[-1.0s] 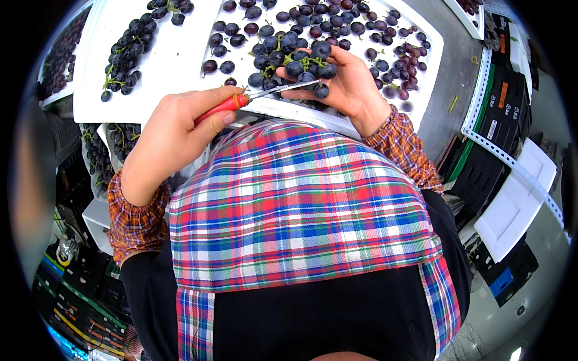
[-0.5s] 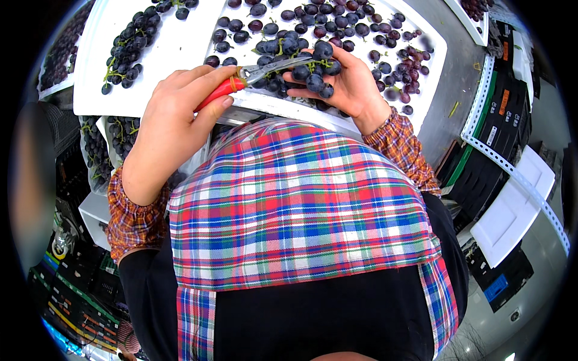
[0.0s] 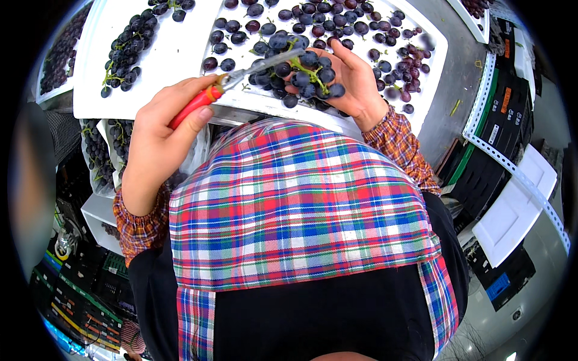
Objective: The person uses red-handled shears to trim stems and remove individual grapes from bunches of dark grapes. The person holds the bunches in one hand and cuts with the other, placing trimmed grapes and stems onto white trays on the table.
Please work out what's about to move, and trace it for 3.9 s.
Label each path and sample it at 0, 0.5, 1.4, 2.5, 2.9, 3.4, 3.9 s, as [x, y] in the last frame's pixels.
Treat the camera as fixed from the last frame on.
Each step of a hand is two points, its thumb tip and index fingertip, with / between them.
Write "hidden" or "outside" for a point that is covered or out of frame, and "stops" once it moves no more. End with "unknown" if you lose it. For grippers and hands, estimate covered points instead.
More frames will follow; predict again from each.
red-handled shears: [226, 83] [260, 89] [288, 72] [271, 73] [272, 76] [280, 76] [268, 79]
bunch of dark grapes: [294, 68] [330, 21] [338, 20] [336, 23] [330, 23] [325, 30] [321, 36]
left hand: [208, 110]/[210, 78] [246, 121]/[245, 76] [272, 103]/[276, 57] [251, 104]/[257, 61] [251, 109]/[259, 63] [251, 108]/[262, 64] [233, 110]/[255, 64]
right hand: [334, 41]/[297, 51] [379, 26]/[343, 10] [378, 22]/[343, 4] [391, 24]/[351, 3] [382, 22]/[343, 4] [361, 25]/[335, 13] [355, 26]/[330, 24]

